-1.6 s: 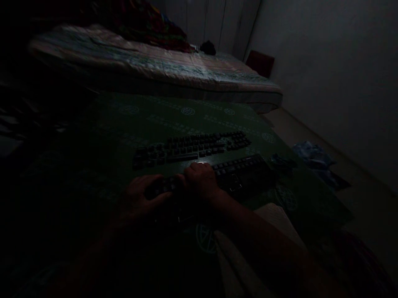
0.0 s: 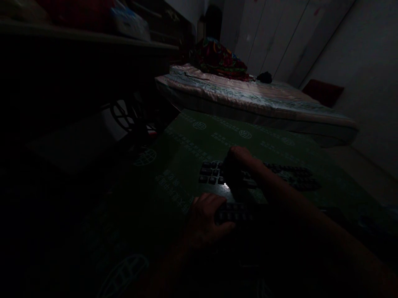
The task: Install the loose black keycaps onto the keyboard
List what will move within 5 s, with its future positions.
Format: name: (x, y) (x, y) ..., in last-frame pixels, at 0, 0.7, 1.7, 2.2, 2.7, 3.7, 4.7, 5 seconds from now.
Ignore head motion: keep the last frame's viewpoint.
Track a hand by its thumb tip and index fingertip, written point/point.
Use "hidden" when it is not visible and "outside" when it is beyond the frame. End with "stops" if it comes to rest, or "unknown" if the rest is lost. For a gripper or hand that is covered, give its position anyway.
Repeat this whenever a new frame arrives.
black keycap: (229, 158) (235, 178) hidden hidden hidden hidden hidden hidden
right hand: (231, 158)/(230, 157) (237, 180)/(234, 183) (243, 224)/(239, 218) (251, 231)/(242, 221) (251, 233)/(242, 224) (248, 232)/(239, 223) (244, 238)/(239, 230) (243, 236)/(238, 229)

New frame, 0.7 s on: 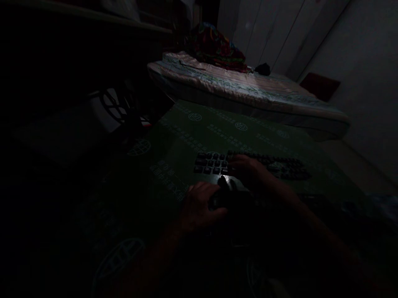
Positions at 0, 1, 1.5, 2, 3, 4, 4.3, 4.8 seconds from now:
right hand: (230, 170)/(228, 173) (235, 210)/(232, 205) (242, 216)/(234, 207) (242, 217)/(234, 210) (239, 216)/(231, 209) (236, 222)/(231, 215) (235, 221)/(230, 215) (244, 216)/(240, 212)

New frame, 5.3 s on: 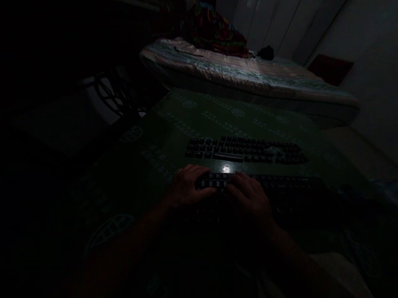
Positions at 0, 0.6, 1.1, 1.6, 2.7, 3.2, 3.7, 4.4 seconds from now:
left hand: (213, 189)/(210, 174) (216, 191)/(212, 174) (220, 190)/(216, 178) (220, 189)/(216, 176) (217, 184)/(214, 171) stops
right hand: (230, 193)/(226, 188) (237, 182)/(238, 181) (235, 182)/(237, 181) (235, 181)/(237, 182) (232, 174)/(237, 173) stops

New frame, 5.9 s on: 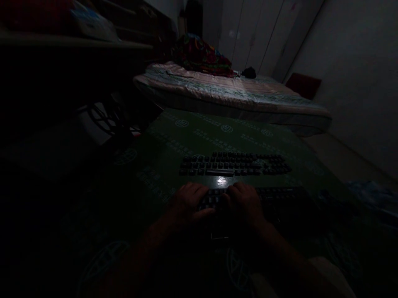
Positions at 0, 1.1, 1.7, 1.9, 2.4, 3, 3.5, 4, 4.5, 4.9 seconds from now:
right hand: (226, 195)/(229, 197) (222, 158)/(222, 161) (219, 154)/(218, 157) (218, 155)/(218, 157) (216, 154)/(217, 154) (225, 188)/(222, 188) (226, 208)/(223, 207) (224, 210)/(222, 207) (224, 210)/(222, 208) (223, 214)/(219, 208)

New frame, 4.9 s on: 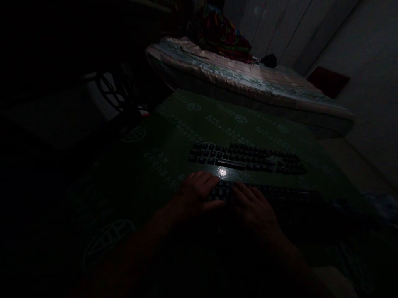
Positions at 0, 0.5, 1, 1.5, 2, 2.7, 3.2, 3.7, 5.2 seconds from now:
left hand: (223, 203)/(219, 184) (223, 202)/(219, 183) (223, 201)/(219, 182) (222, 200)/(219, 182) (220, 200)/(219, 181) (213, 186)/(213, 184) (204, 176)/(205, 177) (205, 173)/(203, 172) (201, 175)/(204, 173)
right hand: (231, 206)/(227, 200) (230, 211)/(226, 204) (244, 196)/(240, 194) (242, 192)/(239, 189) (233, 196)/(235, 187) (241, 186)/(242, 186) (239, 185)/(242, 187) (238, 185)/(242, 186) (239, 187)/(242, 190)

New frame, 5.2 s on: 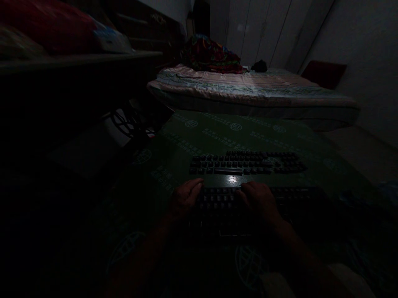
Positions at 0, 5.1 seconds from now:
right hand: (238, 192)/(243, 194) (207, 285)/(217, 296)

